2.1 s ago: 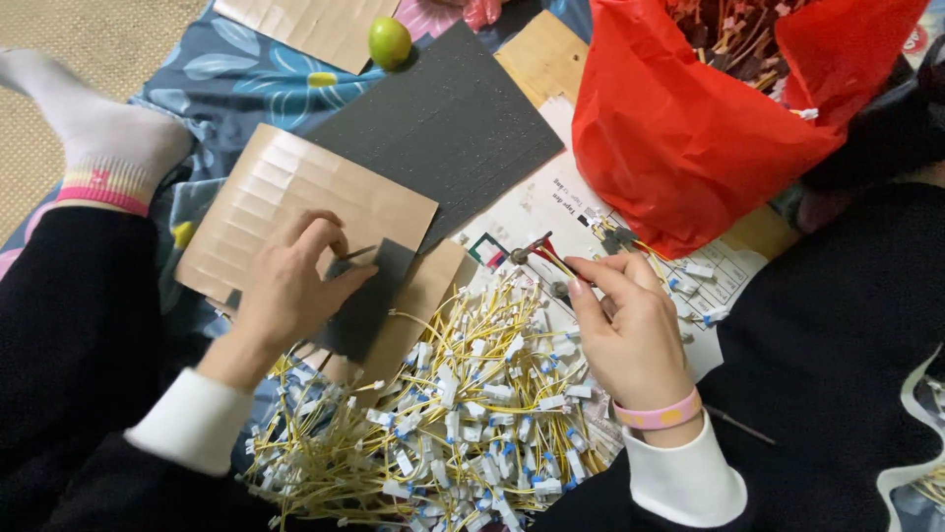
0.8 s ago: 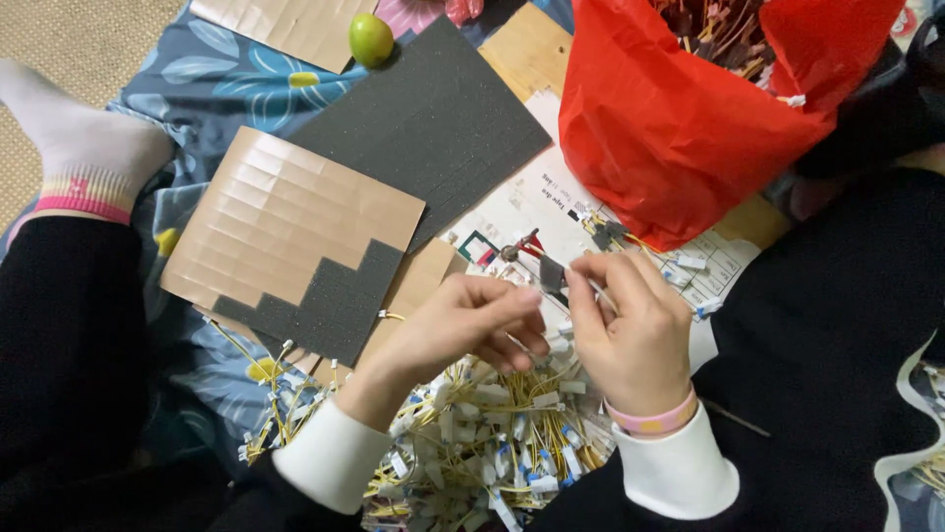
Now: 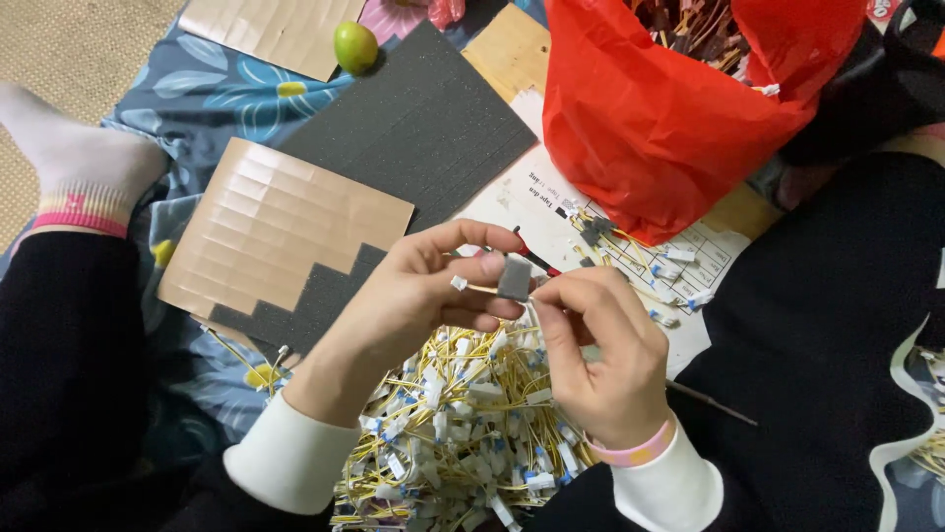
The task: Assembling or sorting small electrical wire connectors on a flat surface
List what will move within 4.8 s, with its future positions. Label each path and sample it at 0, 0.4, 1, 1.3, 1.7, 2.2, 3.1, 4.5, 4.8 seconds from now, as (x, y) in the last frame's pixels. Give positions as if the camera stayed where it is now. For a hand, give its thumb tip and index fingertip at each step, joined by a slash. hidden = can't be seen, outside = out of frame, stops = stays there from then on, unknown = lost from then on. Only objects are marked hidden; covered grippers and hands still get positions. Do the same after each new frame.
yellow wire with white connectors: (529, 299) (533, 308) (601, 265) (632, 246) hidden hidden hidden hidden hidden
yellow wire with white connectors: hidden hidden hidden hidden (426, 340) (539, 259) (532, 262) (540, 266) (544, 269)
small gray foam square: (514, 279) (520, 302) (575, 257) (599, 237) hidden hidden hidden hidden hidden
small gray foam square: (371, 257) (371, 257) (371, 257) (371, 257) (371, 257) (371, 257) (373, 260) (530, 275) (533, 277)
left hand: (495, 261)/(514, 246) (516, 343)/(529, 273) (520, 347)/(535, 335) (410, 318)/(403, 307) (414, 359)/(421, 340) (485, 235)/(493, 224) (382, 280)/(350, 265) (528, 280)/(521, 283) (532, 269)/(526, 280)
right hand: (538, 304)/(538, 295) (546, 315)/(527, 315) (538, 332)/(521, 349) (627, 256)/(629, 238) (448, 363)/(418, 307) (538, 276)/(537, 240) (545, 284)/(532, 256) (551, 289)/(531, 265) (552, 288)/(534, 265)

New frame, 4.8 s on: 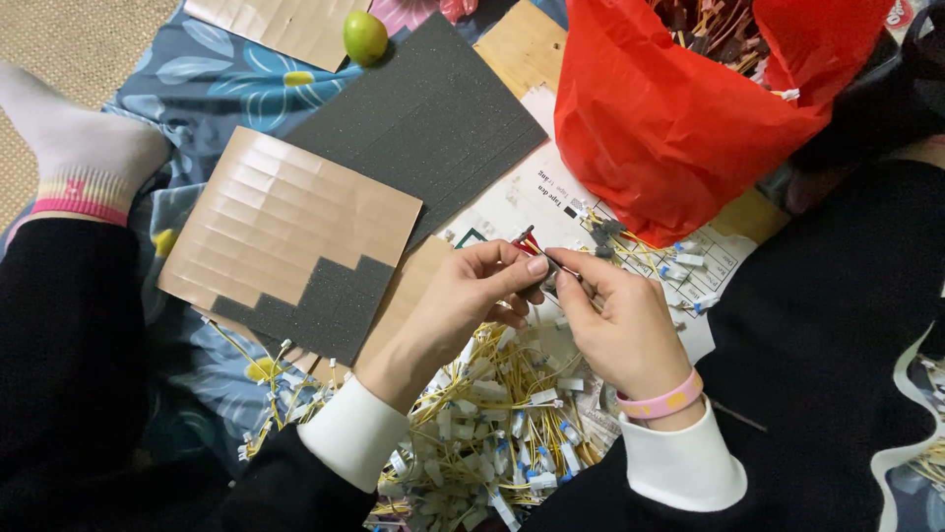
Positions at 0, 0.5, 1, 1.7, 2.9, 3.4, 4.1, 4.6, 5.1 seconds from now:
yellow wire with white connectors: (555, 265) (601, 279) (551, 292) (542, 312) hidden hidden hidden hidden hidden
yellow wire with white connectors: hidden hidden hidden hidden hidden (522, 261) (534, 248) (535, 246) (534, 255)
small gray foam square: (545, 272) (551, 260) (534, 285) (531, 310) hidden hidden hidden hidden hidden
left hand: (543, 264)/(536, 275) (520, 278)/(546, 317) (526, 308)/(524, 263) (528, 348)/(550, 263) (543, 434)/(532, 431) (509, 266)/(512, 261) (512, 207)/(506, 209) (525, 202)/(515, 199) (278, 323)/(279, 262)
right hand: (563, 283)/(545, 260) (583, 263)/(573, 263) (559, 287)/(549, 292) (554, 324)/(539, 326) (561, 318)/(529, 289) (537, 290)/(517, 263) (540, 266)/(535, 247) (546, 263)/(540, 244) (547, 273)/(538, 252)

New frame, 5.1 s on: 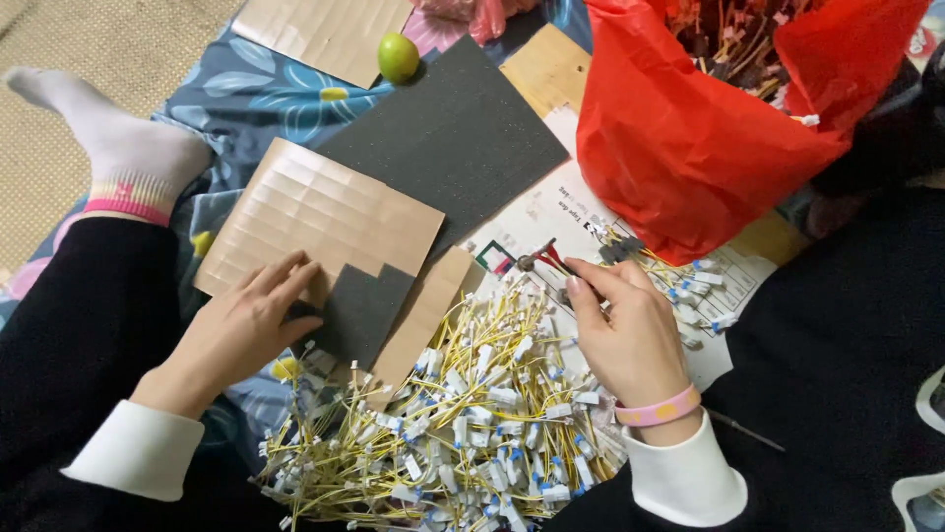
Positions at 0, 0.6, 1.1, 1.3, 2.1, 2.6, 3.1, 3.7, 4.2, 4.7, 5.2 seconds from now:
yellow wire with white connectors: (561, 267) (564, 270) (565, 271) (567, 267) (598, 305) (597, 308) (561, 298) (565, 321) (646, 264) hidden hidden
yellow wire with white connectors: hidden hidden hidden hidden hidden hidden hidden hidden hidden (470, 307) (572, 258)
small gray foam square: (301, 312) (292, 322) (441, 290) (547, 286) (569, 287) (563, 267) (552, 285) (559, 316) (634, 252) hidden hidden
left hand: (312, 322)/(316, 264) (306, 333)/(282, 320) (438, 304)/(427, 285) (542, 298)/(533, 284) (572, 274)/(550, 287) (499, 210)/(557, 269) (539, 293)/(556, 250) (547, 358)/(583, 292) (522, 338)/(523, 307) (491, 374)/(482, 384) (493, 276)/(497, 288)
right hand: (574, 286)/(565, 265) (573, 287)/(567, 268) (576, 291)/(566, 271) (581, 289)/(568, 267) (585, 302)/(582, 279) (576, 299)/(573, 296) (574, 298)/(563, 297) (576, 330)/(561, 334) (646, 283)/(638, 284) (486, 345)/(472, 310) (588, 266)/(584, 228)

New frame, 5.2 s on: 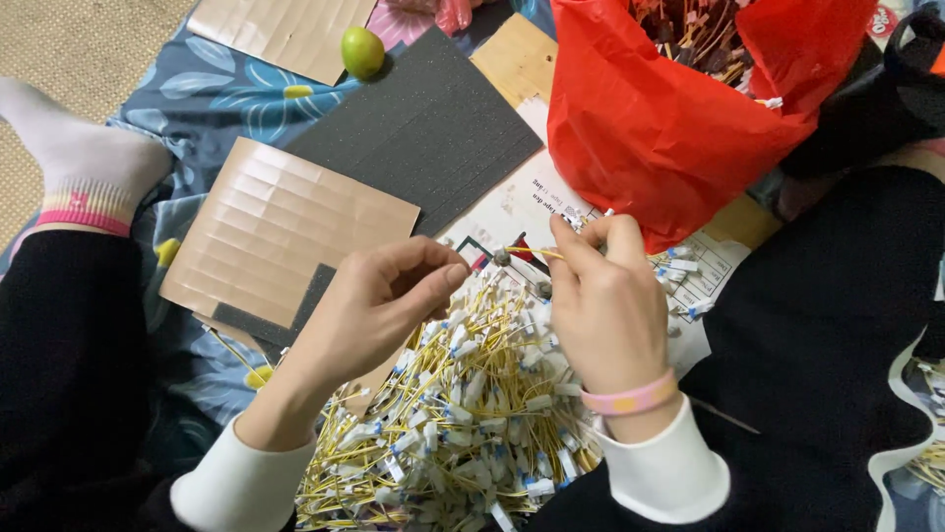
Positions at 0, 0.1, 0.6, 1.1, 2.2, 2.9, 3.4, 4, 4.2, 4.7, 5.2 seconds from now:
yellow wire with white connectors: (543, 253) (538, 243) (532, 254) (526, 259) (528, 261) (531, 264) (537, 265) (551, 274) (564, 291) (586, 275) (547, 289)
small gray foam square: (233, 316) (233, 316) hidden hidden (232, 320) (227, 335) (511, 280) (528, 270) (532, 276) (539, 263) (525, 288)
left hand: (462, 275)/(468, 287) (451, 284)/(459, 287) (282, 319)/(284, 288) (276, 338)/(258, 317) (248, 338)/(236, 309) (247, 356)/(223, 344) (508, 297)/(506, 292) (527, 275)/(518, 279) (537, 260)/(521, 279) (505, 252)/(541, 296) (523, 306)/(517, 267)
right hand: (559, 260)/(553, 222) (556, 254)/(556, 218) (544, 275)/(548, 231) (537, 284)/(530, 246) (536, 291)/(524, 244) (546, 296)/(539, 252) (553, 290)/(537, 266) (557, 290)/(537, 264) (556, 299)/(538, 267) (569, 266)/(562, 261) (555, 283)/(540, 285)

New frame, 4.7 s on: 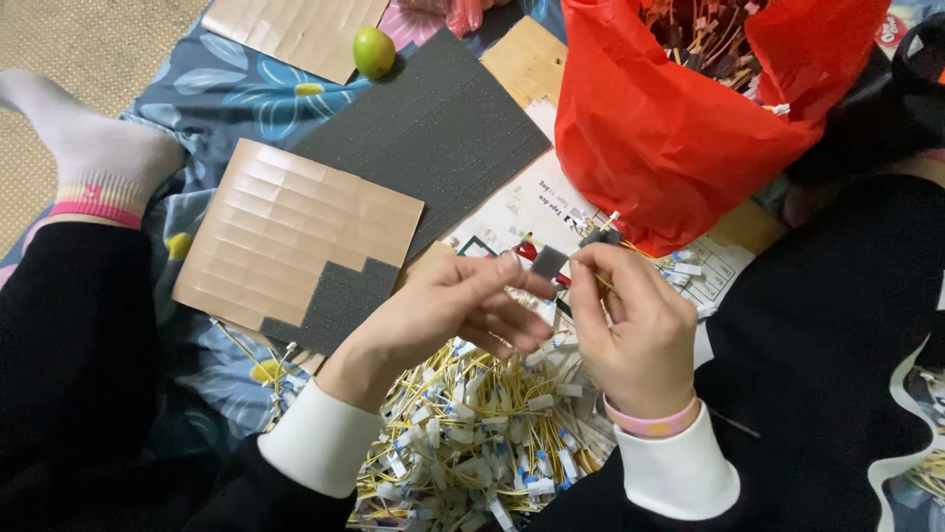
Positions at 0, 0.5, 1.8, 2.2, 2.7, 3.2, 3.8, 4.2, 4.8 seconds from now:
yellow wire with white connectors: (594, 276) (554, 290) hidden hidden hidden hidden hidden hidden hidden
yellow wire with white connectors: hidden hidden hidden (514, 327) (537, 234) (532, 259) (535, 259) (534, 261) (549, 268)
small gray foam square: (549, 263) (532, 288) hidden hidden hidden hidden hidden hidden hidden
small gray foam square: (341, 276) (341, 276) (341, 276) (341, 276) (341, 276) (341, 276) (339, 277) (336, 267) (539, 273)
left hand: (514, 252)/(547, 297) (530, 306)/(524, 267) (495, 366)/(480, 363) (496, 385)/(490, 394) (500, 369)/(500, 370) (335, 300)/(325, 248) (339, 297)/(332, 267) (355, 284)/(329, 264) (531, 278)/(528, 279)
right hand: (576, 267)/(570, 262) (563, 284)/(548, 285) (653, 257)/(661, 224) (523, 327)/(500, 314) (551, 247)/(541, 231) (546, 277)/(543, 261) (547, 280)/(545, 264) (548, 285)/(540, 263) (554, 288)/(538, 268)

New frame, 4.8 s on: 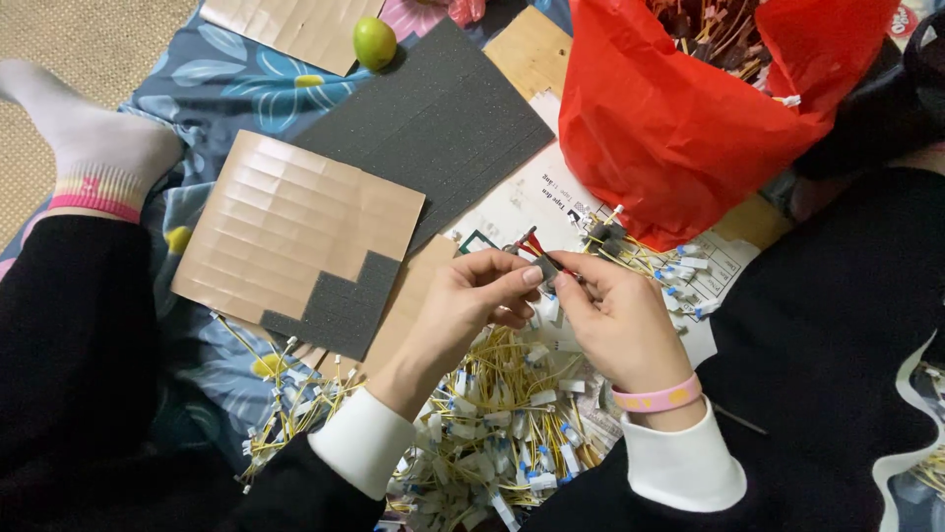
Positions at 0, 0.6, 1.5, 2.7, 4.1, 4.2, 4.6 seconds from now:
yellow wire with white connectors: (555, 265) (584, 287) (544, 289) (635, 239) hidden hidden hidden
small gray foam square: (545, 269) (544, 271) (531, 282) (618, 242) hidden hidden hidden
left hand: (536, 274)/(533, 275) (544, 296)/(527, 323) (513, 280)/(528, 249) (510, 338)/(520, 312) (369, 285)/(362, 229) (374, 284)/(373, 234) (382, 288)/(361, 266)
right hand: (560, 284)/(544, 264) (570, 275)/(563, 271) (554, 289)/(546, 291) (641, 256)/(634, 254) (550, 270)/(547, 253) (551, 276)/(548, 257) (558, 280)/(551, 258)

